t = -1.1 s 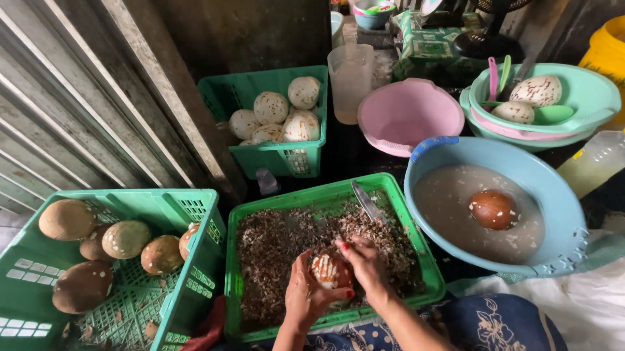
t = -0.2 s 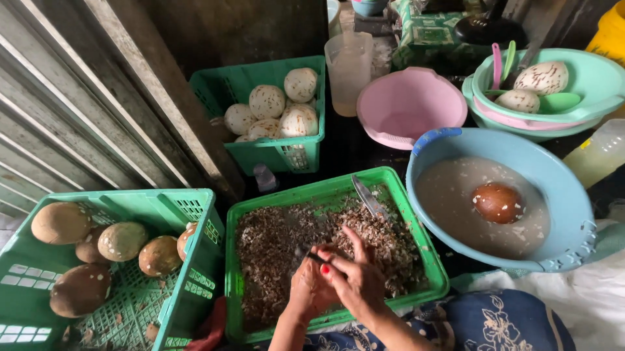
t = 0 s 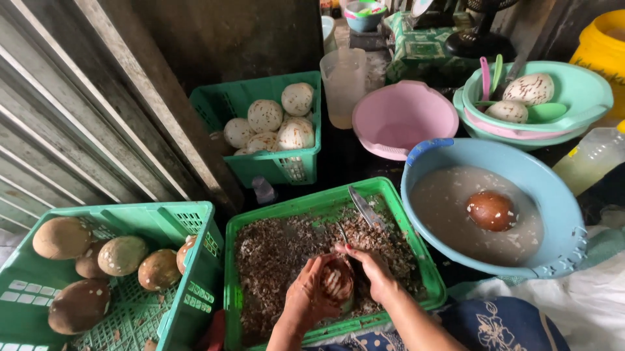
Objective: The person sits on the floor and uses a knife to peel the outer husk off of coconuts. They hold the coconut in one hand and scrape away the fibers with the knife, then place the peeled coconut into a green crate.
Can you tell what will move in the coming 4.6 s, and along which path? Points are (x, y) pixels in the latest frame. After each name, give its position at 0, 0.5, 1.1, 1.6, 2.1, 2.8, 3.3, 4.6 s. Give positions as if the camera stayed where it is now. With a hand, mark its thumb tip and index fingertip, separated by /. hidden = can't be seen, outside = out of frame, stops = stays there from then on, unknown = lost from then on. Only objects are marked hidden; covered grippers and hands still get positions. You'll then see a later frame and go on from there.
small dark peeling knife: (344, 237) (333, 249) (332, 243) (334, 246) (323, 250) (351, 235) (312, 271) (339, 239)
left hand: (344, 310)/(333, 257) (345, 302)/(325, 257) (347, 306)/(330, 256) (356, 300)/(326, 255) (353, 296)/(325, 260) (353, 299)/(330, 248) (337, 278)/(331, 257) (351, 292)/(330, 250)
right hand: (347, 243)/(336, 249) (336, 255)/(334, 261) (335, 248)/(335, 263) (337, 254)/(335, 267) (328, 266)/(331, 272) (353, 247)/(348, 243) (319, 280)/(319, 268) (341, 247)/(333, 252)

